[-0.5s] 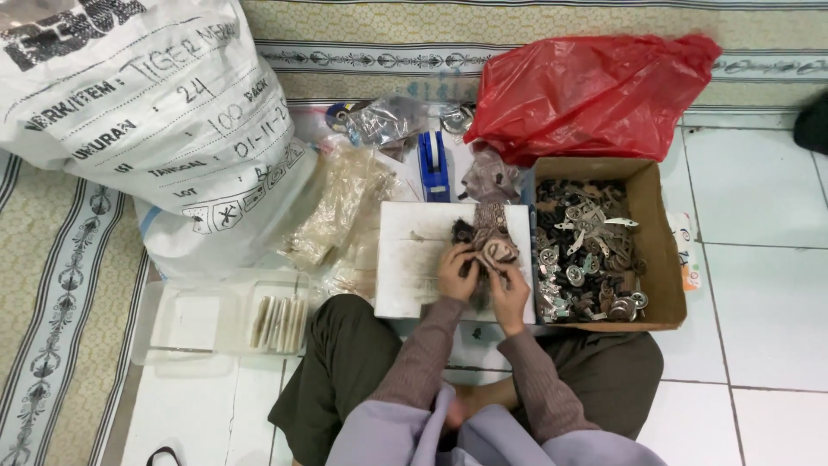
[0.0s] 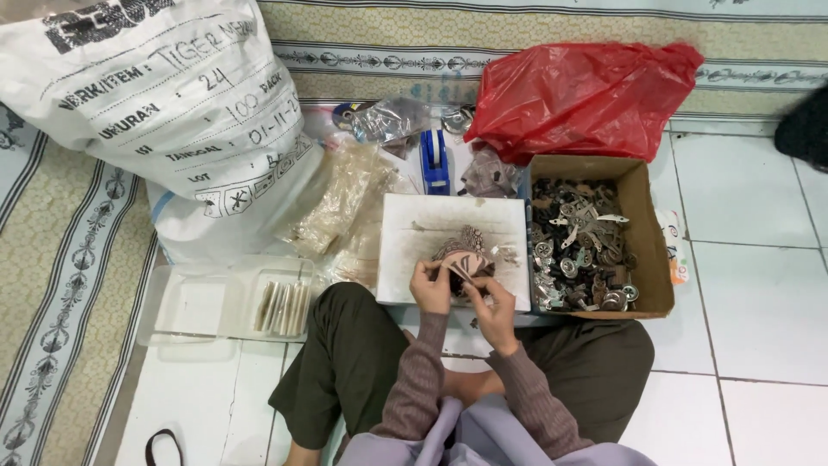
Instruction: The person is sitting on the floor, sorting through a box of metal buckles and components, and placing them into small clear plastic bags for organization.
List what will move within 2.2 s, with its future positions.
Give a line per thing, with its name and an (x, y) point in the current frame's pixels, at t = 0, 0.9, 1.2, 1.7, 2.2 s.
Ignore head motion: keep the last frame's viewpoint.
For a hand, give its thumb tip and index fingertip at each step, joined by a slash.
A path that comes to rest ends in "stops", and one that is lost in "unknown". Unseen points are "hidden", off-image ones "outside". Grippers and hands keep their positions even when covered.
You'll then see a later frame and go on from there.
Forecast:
patterned brown cloth rag: (463, 255) (469, 265) (461, 268) (455, 279) (459, 282)
left hand: (446, 264)/(440, 268) (438, 259)/(464, 263) (439, 263)/(433, 265) (459, 284)/(464, 276) (457, 291)/(462, 275)
right hand: (466, 284)/(465, 288) (494, 262)/(481, 260) (504, 261)/(499, 254) (474, 276)/(472, 264) (505, 266)/(487, 250)

